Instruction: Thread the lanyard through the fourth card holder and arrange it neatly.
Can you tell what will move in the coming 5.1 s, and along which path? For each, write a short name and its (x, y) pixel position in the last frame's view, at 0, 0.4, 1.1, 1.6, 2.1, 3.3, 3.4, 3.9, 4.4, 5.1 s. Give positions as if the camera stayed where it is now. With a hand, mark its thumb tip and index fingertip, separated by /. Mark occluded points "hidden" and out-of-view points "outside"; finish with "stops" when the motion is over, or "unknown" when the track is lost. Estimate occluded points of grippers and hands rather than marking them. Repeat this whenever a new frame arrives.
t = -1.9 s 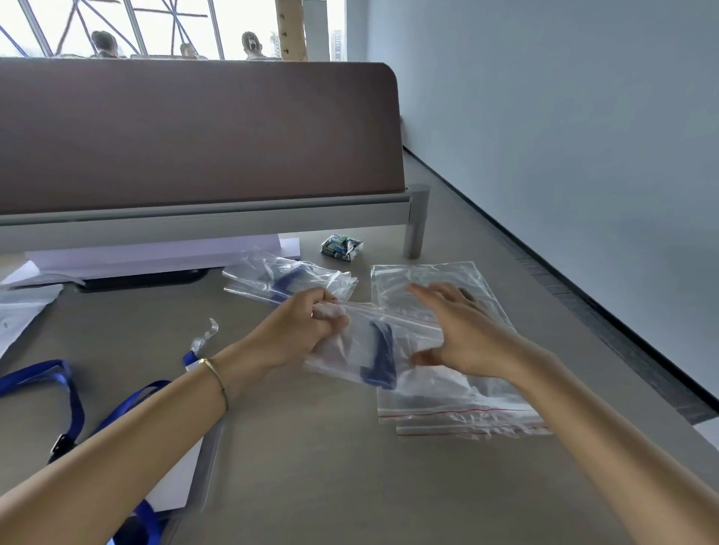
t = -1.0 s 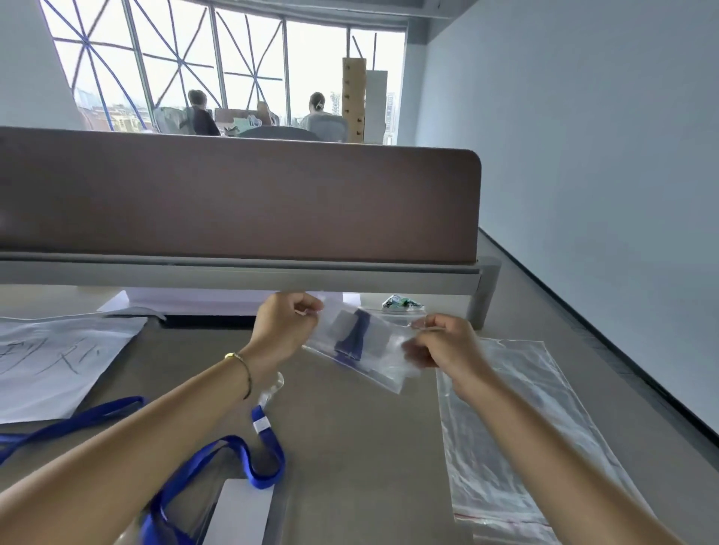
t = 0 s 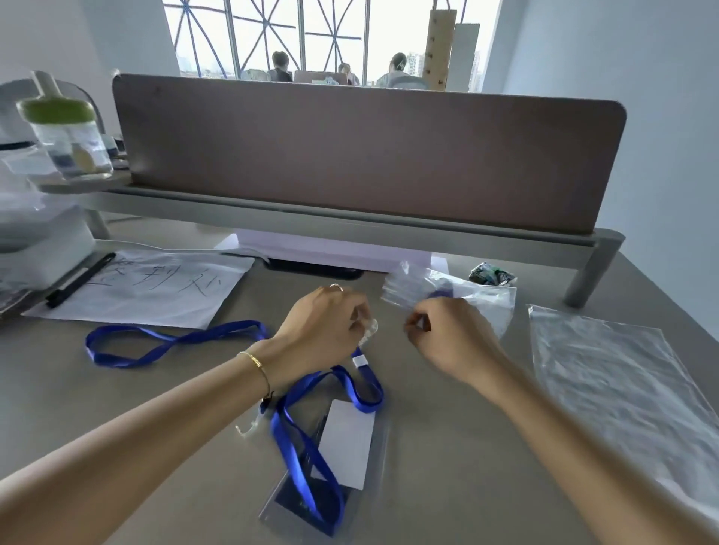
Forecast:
clear holder with white card: (348, 443) (348, 443) (323, 371) (308, 327) (325, 316) (350, 292) (350, 293) (340, 291) (333, 273) (327, 383)
blue lanyard with white clip: (301, 416) (301, 416) (281, 501) (301, 406) (318, 392) (311, 390) (310, 390) (328, 376) (316, 384) (397, 386)
left hand: (357, 319)/(368, 318) (383, 424)/(338, 416) (344, 400)/(340, 387) (314, 306)/(313, 304) (318, 331)/(326, 298) (345, 289)/(357, 285) (345, 289)/(359, 284) (324, 272)/(331, 272) (312, 270)/(323, 263) (345, 355)/(344, 357)
right hand: (413, 325)/(413, 331) (379, 386)/(393, 390) (384, 360)/(402, 386) (374, 320)/(378, 323) (376, 305)/(373, 300) (367, 285)/(368, 282) (362, 284)/(367, 278) (336, 312)/(325, 330) (318, 333)/(324, 360) (366, 329)/(389, 347)

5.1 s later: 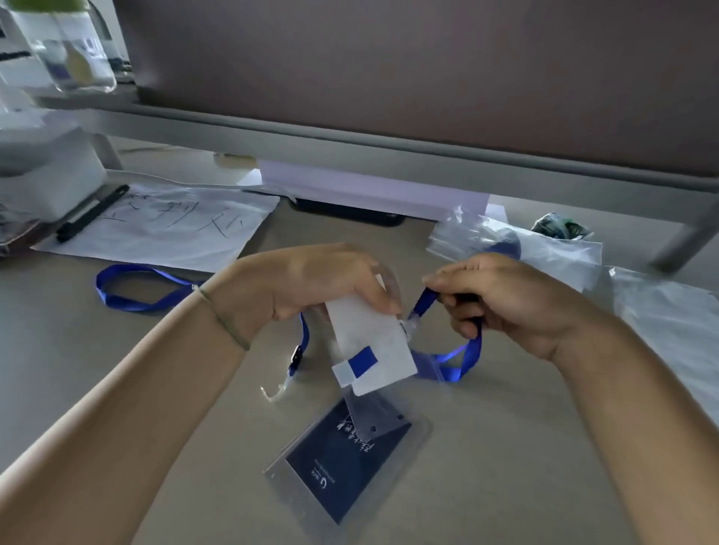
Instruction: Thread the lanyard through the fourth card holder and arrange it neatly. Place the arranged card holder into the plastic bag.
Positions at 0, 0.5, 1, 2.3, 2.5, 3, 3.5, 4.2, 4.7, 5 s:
clear holder with white card: (371, 346) (389, 232) (373, 197) (402, 219) (408, 209) (418, 213) (462, 213) outside outside outside
blue lanyard with white clip: (455, 354) (430, 308) (389, 251) (400, 218) (406, 211) (412, 209) (453, 210) outside outside outside
clear zip bag with red seal: (674, 331) (674, 331) (674, 331) (674, 331) (674, 331) (674, 331) (674, 331) (674, 331) (674, 331) outside
left hand: (396, 315)/(395, 317) (379, 205)/(343, 236) (345, 185)/(352, 181) (373, 188)/(358, 220) (382, 183)/(400, 188) (384, 200)/(401, 197) (415, 218)/(394, 267) outside outside outside
right hand: (420, 283)/(452, 308) (405, 246)/(408, 285) (393, 261)/(416, 301) (407, 248)/(430, 279) (411, 248)/(422, 287) (434, 241)/(422, 256) (493, 199)/(494, 245) outside outside outside

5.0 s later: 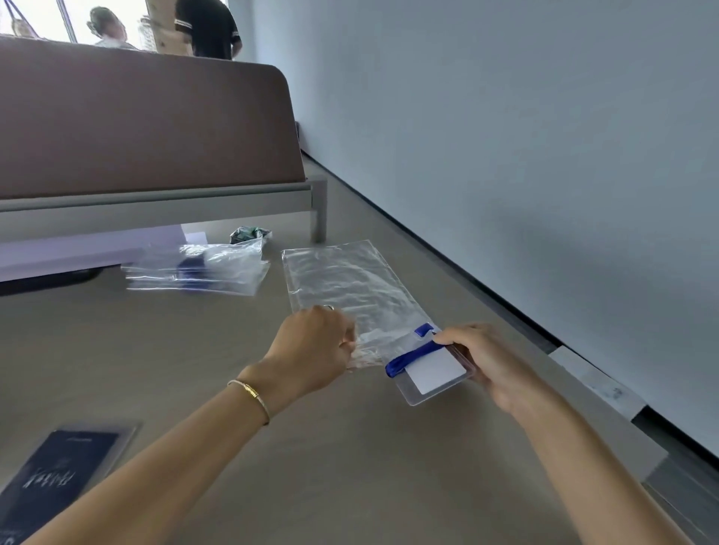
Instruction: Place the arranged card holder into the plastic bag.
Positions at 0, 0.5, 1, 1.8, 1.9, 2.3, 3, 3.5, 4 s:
clear holder with white card: (429, 365) (405, 348) (399, 330) (382, 316) (379, 315) (373, 309) (262, 339) (249, 424) (259, 408)
blue lanyard with white clip: (412, 356) (397, 342) (405, 315) (374, 314) (373, 312) (369, 310) (263, 357) (249, 450) (252, 425)
clear zip bag with red seal: (351, 294) (347, 288) (345, 289) (358, 297) (360, 296) (356, 295) (283, 231) (263, 314) (264, 352)
left hand: (356, 336)/(354, 336) (353, 317)/(359, 317) (370, 320)/(381, 317) (357, 322)/(365, 323) (356, 335)/(362, 331) (307, 320)/(306, 312) (142, 79)/(149, 75) (139, 183)/(140, 179) (229, 364)/(245, 364)
right hand: (431, 340)/(431, 350) (417, 333)/(418, 341) (418, 314)/(419, 329) (420, 317)/(444, 303) (416, 322)/(434, 292) (425, 297)/(413, 290) (392, 142)/(370, 128) (324, 191)/(307, 183) (258, 346)/(263, 359)

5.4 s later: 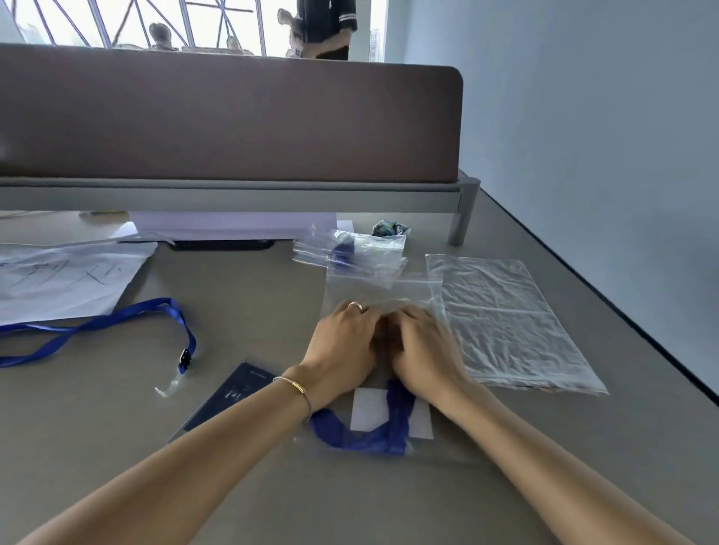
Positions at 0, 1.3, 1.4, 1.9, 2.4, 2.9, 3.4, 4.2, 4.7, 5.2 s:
clear holder with white card: (391, 414) (406, 473) (408, 473) (404, 458) (403, 454) (404, 456) (403, 457) stops
blue lanyard with white clip: (376, 433) (399, 492) (406, 486) (413, 451) (413, 449) (413, 450) (411, 451) (409, 450) (408, 451) (404, 446)
clear zip bag with red seal: (385, 371) (388, 408) (385, 401) (383, 387) (384, 385) (386, 384) (383, 385) (377, 383) (374, 384) (369, 381)
left hand: (368, 334)/(378, 321) (312, 288)/(327, 287) (319, 284)/(330, 281) (325, 290)/(343, 263) (333, 296)/(336, 265) (337, 296)/(341, 288) (336, 293)/(340, 289) (320, 282)/(324, 283) stops
right hand: (394, 342)/(380, 323) (350, 297)/(345, 269) (343, 293)/(337, 272) (342, 287)/(336, 291) (343, 293)/(336, 293) (351, 290)/(347, 290) (355, 290)/(347, 294) (347, 280)/(344, 282) (351, 283)/(348, 283) (343, 285)/(341, 287)

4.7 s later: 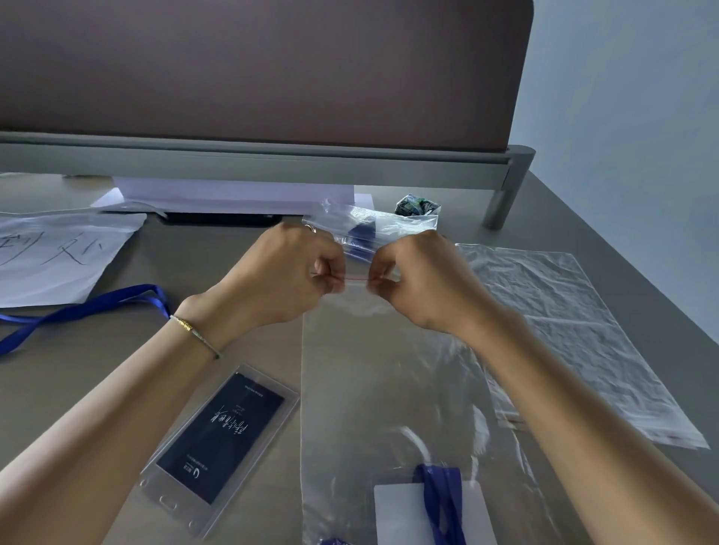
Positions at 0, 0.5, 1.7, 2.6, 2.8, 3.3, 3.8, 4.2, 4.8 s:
clear holder with white card: (431, 515) (429, 510) (412, 493) (407, 488) (409, 488) (405, 483) (388, 513) outside (383, 478)
blue lanyard with white clip: (443, 506) (439, 499) (418, 485) (412, 492) (411, 494) (400, 524) outside outside (379, 498)
clear zip bag with red seal: (399, 410) (394, 407) (380, 396) (376, 399) (381, 400) (394, 423) (392, 461) outside (390, 486)
left hand: (335, 283)/(340, 283) (336, 280)/(346, 282) (322, 271)/(321, 272) (319, 268)/(319, 268) (304, 268)/(324, 267) (362, 259)/(375, 261) (401, 512)/(385, 475) outside/(377, 525) (341, 472)/(376, 400)
right hand: (373, 280)/(369, 280) (364, 282)/(361, 284) (414, 275)/(409, 276) (443, 266)/(419, 270) (450, 269)/(425, 272) (418, 267)/(398, 268) outside/(400, 456) outside/(423, 516) (455, 474)/(408, 425)

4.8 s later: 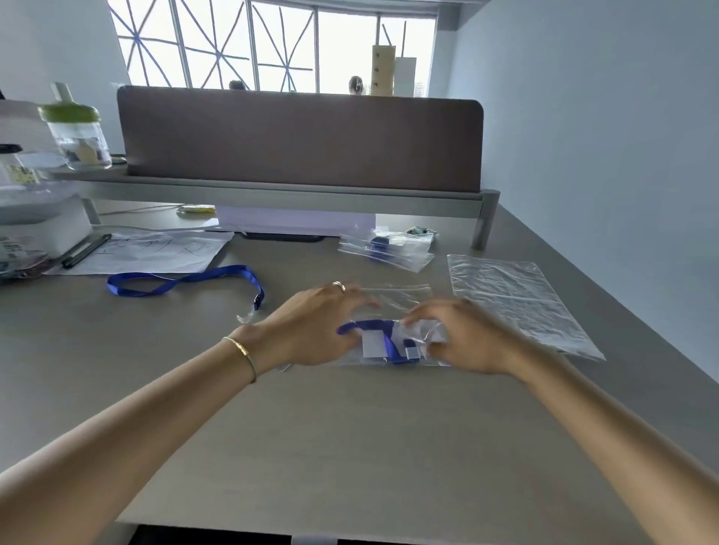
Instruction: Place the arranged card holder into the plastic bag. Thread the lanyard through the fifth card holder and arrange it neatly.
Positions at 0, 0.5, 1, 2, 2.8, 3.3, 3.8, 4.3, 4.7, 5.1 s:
clear holder with white card: (385, 344) (387, 324) (380, 319) (387, 304) (387, 222) (389, 228) hidden hidden hidden hidden
blue lanyard with white clip: (382, 337) (387, 325) (382, 330) (386, 319) (387, 228) (384, 234) (377, 233) stops
clear zip bag with red seal: (388, 331) (385, 318) (383, 322) (393, 309) (390, 225) (392, 233) stops
clear holder with navy card: (292, 333) (292, 333) (292, 333) (292, 333) (292, 333) (292, 333) (292, 333) (289, 343) (227, 342) (200, 322)
left hand: (362, 329)/(382, 297) (346, 312)/(375, 308) (358, 303)/(360, 297) (365, 291)/(362, 275) (361, 225)/(367, 208) (366, 232)/(362, 204) (325, 265)/(324, 264) (299, 359)/(290, 317) (227, 341)/(228, 316) (198, 309)/(196, 306)
right hand: (428, 346)/(401, 322) (432, 315)/(413, 307) (411, 310)/(407, 299) (421, 306)/(428, 299) (426, 231)/(418, 222) (421, 242)/(418, 229) (362, 263)/(351, 256) (342, 283)/(328, 279) (286, 294)/(262, 286) (260, 303)/(262, 303)

